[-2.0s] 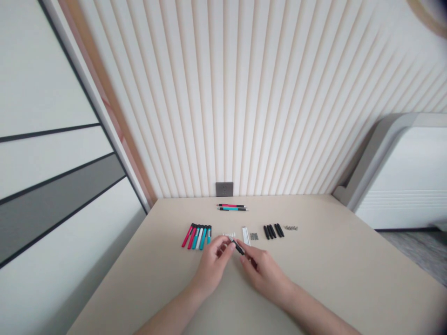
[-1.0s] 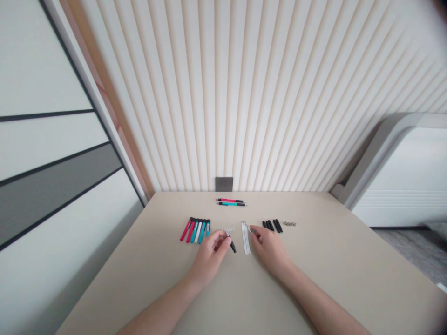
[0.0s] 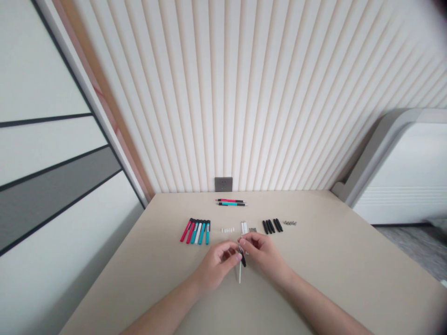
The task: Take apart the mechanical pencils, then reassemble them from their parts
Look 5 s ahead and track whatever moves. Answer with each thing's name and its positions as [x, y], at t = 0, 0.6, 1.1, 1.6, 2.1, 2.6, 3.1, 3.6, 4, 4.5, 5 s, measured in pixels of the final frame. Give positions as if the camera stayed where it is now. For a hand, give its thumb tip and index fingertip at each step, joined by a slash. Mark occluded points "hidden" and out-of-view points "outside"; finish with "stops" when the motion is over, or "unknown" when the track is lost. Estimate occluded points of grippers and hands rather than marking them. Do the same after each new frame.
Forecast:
black pencil grip section: [243, 260] [243, 260] [243, 261] [243, 261] [243, 261] [243, 261] [243, 261] [243, 261] [241, 257] [234, 241] [224, 232]
thin white refill tube: [240, 265] [239, 263] [238, 263] [238, 264] [238, 263] [239, 264] [239, 264] [239, 263] [237, 260] [231, 239] [243, 233]
small metal spring: [242, 240] [258, 230] stops
silver cone tip: [239, 249] [239, 249] [240, 249] [239, 249] [239, 249] [240, 249] [240, 249] [240, 249] [237, 246] [227, 234] [215, 225]
left hand: [242, 256]/[243, 257] [242, 256]/[244, 255] [242, 256]/[244, 255] [243, 256]/[244, 256] [243, 256]/[244, 256] [242, 256]/[245, 256] [242, 256]/[245, 256] [242, 256]/[245, 256] [240, 252]/[242, 252] [231, 237]/[233, 238] [221, 229]/[222, 227]
right hand: [241, 239]/[239, 248] [261, 227]/[258, 229] [263, 227]/[259, 228] [264, 230]/[260, 232] [262, 233]/[261, 236] [260, 233]/[260, 236] [261, 232]/[260, 236] [257, 234]/[249, 231] [255, 232]/[250, 230] [234, 273]/[230, 264] [242, 254]/[239, 252]

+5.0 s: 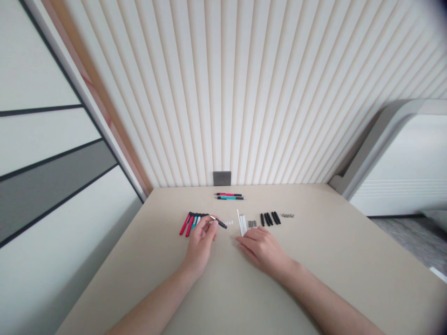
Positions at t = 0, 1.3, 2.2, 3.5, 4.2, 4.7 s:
black pencil grip section: [222, 224] [229, 232] [229, 233] stops
thin white refill tube: [240, 225] [247, 227] stops
silver cone tip: [214, 218] [223, 225] stops
left hand: [219, 222]/[220, 220] [226, 228]/[226, 229] [227, 230]/[227, 230] stops
right hand: [241, 245]/[237, 244] [250, 235]/[251, 242] [251, 236]/[250, 237] [253, 237]/[253, 240] [254, 238]/[254, 242] [253, 234]/[251, 238]

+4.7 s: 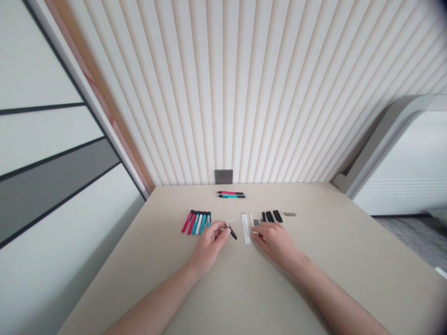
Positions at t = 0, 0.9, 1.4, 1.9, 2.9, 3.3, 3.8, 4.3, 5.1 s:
black pencil grip section: [233, 234] [239, 233] [240, 236] [240, 237] [239, 239] [242, 237] [242, 240] [243, 238] [279, 215]
silver cone tip: [227, 225] [231, 233] [232, 235] [233, 236] [232, 238] stops
left hand: [231, 229]/[231, 231] [230, 235]/[233, 235] [229, 237]/[233, 240] [231, 239]/[236, 236] [234, 243]/[234, 243] [234, 240]/[232, 245] [233, 242]/[234, 245] [232, 238]/[226, 252] [234, 244]/[235, 245]
right hand: [255, 233]/[253, 237] [248, 236]/[245, 237] [246, 237]/[244, 242] [247, 237]/[246, 242] [246, 237]/[249, 249] [245, 241]/[243, 240] [244, 245]/[243, 243] [246, 241]/[245, 240] [274, 211]/[277, 218]

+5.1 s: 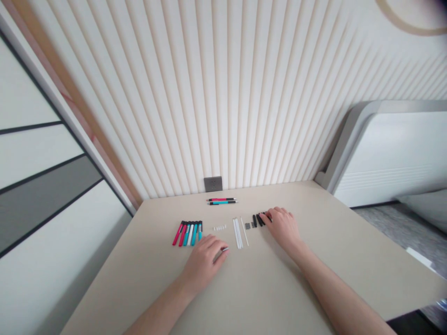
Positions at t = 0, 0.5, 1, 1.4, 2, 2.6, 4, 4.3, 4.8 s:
silver cone tip: [226, 248] [222, 249] [249, 231] [264, 221] [284, 207] [285, 214] stops
teal mechanical pencil: [222, 203] [222, 203] [222, 203] [222, 203] [222, 203] [222, 203] [221, 204] [225, 220] [223, 232]
black pencil grip section: [232, 202] [232, 202] [232, 202] [232, 202] [232, 202] [232, 202] [231, 204] [236, 220] [239, 229]
left hand: [227, 251]/[227, 252] [225, 253]/[227, 255] [232, 257]/[227, 259] [227, 248]/[228, 254] [226, 252]/[228, 258] [226, 252]/[227, 258] [211, 238]/[212, 243] [207, 233]/[207, 221] [211, 237]/[212, 235]
right hand: [263, 214]/[267, 220] [230, 259]/[221, 257] [233, 260]/[229, 257] [260, 218]/[255, 218] [288, 209]/[284, 208] [288, 217]/[284, 213] [234, 204]/[234, 205] [243, 218]/[241, 219] [242, 230]/[240, 230]

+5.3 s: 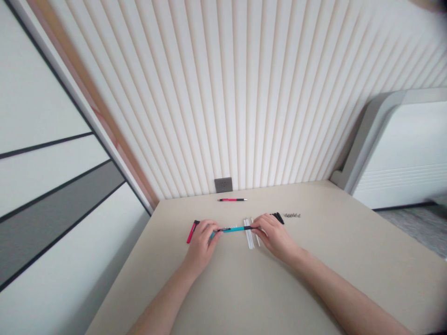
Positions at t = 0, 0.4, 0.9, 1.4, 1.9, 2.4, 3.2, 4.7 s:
thin white refill tube: hidden hidden hidden hidden hidden hidden [247, 226] [242, 244]
right hand: [254, 229]/[252, 230] [252, 226]/[251, 237] [253, 226]/[250, 231] [251, 233]/[248, 223] [254, 228]/[251, 233] [250, 233]/[247, 230] [254, 230]/[249, 227] [242, 253]/[243, 258]

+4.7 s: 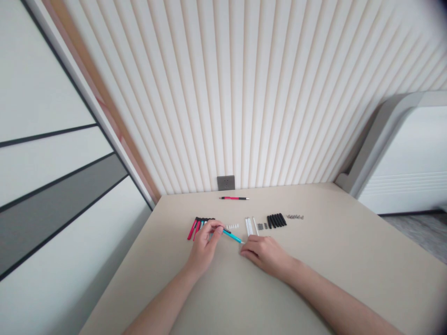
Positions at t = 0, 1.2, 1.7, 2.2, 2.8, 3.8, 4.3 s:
teal mechanical pencil: [233, 235] [188, 228] hidden hidden [191, 225] [191, 225] [190, 231]
thin white refill tube: [244, 243] [241, 241] [242, 241] [242, 240] [244, 229] [238, 218] [246, 228]
left hand: [221, 228]/[223, 228] [192, 217]/[193, 219] [190, 220]/[194, 218] [194, 219]/[196, 214] [197, 221]/[197, 219] [196, 220]/[196, 216] [220, 232]/[225, 230]
right hand: [243, 253]/[244, 258] [246, 253]/[243, 255] [247, 252]/[244, 253] [247, 253]/[243, 252] [248, 241]/[247, 242] [242, 227]/[238, 226] [252, 232]/[241, 221]

